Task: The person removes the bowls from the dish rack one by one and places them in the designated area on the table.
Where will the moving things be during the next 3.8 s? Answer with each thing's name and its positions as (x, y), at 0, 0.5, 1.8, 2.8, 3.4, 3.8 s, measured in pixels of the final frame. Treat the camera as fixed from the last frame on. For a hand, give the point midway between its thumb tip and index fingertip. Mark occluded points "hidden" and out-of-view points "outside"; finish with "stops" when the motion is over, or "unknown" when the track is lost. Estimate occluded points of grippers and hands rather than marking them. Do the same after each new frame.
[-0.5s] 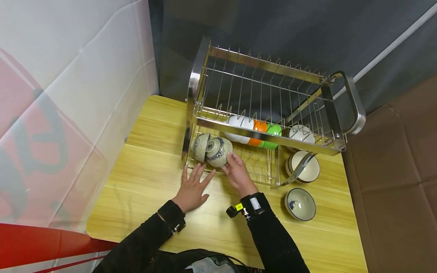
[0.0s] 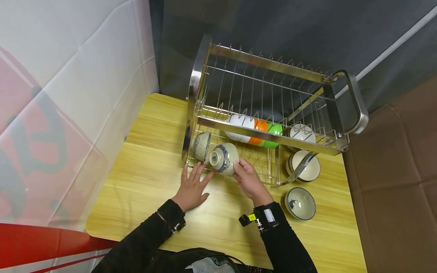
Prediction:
speckled bowl with blue pattern: (225, 159) (256, 197) (305, 200) (306, 201) (306, 196) (309, 197)
right hand: (237, 160) (269, 202) (304, 209) (299, 209) (300, 203) (291, 192)

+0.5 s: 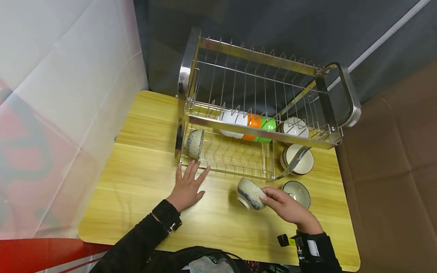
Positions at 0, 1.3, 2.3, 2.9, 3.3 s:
speckled bowl with blue pattern: (251, 194) (300, 194) (301, 195) (301, 190) (303, 191)
right hand: (264, 198) (299, 203) (294, 203) (294, 197) (286, 187)

